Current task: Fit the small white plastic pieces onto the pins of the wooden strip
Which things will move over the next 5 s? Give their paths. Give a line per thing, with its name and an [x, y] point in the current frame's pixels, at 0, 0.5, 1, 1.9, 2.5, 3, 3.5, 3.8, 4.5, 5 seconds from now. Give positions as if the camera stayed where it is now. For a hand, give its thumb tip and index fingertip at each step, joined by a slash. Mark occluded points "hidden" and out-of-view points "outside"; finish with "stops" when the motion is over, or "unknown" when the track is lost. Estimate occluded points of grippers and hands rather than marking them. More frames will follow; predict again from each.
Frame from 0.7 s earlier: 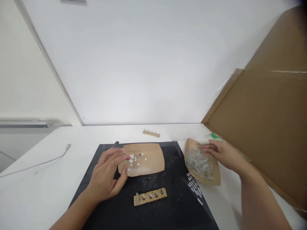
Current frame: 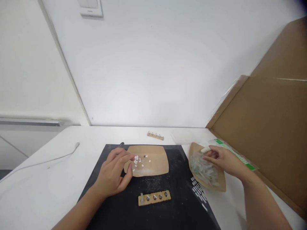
black nail file: [122, 144] [122, 144] [122, 144] [122, 144] [122, 144] [122, 144] [115, 151] [116, 152] [145, 160] [143, 159]
small translucent plastic nail tip: hidden hidden [187, 154] [157, 176] [157, 177] [163, 169] [166, 164] [164, 165] [150, 157] [147, 159]
left hand: [129, 164]/[134, 156] [129, 164]/[135, 157] [131, 165]/[138, 160] [154, 176]/[158, 176] [154, 177]/[158, 177] [121, 149]/[120, 150] [114, 157]/[107, 164] [113, 157]/[109, 161] [140, 164]/[145, 155] [140, 163]/[147, 170]
right hand: [202, 156]/[209, 158] [202, 158]/[204, 158] [189, 152]/[192, 151] [156, 179]/[160, 173] [157, 175]/[162, 180] [164, 165]/[165, 171] [167, 162]/[166, 165] [165, 164]/[166, 169] [154, 157]/[158, 163] [149, 158]/[151, 163]

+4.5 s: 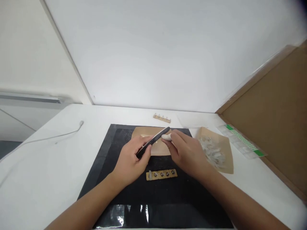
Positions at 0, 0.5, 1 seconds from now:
left hand: [150, 146]/[155, 137] [151, 145]/[157, 152] [151, 145]/[157, 152]
right hand: [165, 140]/[169, 146] [159, 140]/[161, 145] [160, 137]/[162, 143]

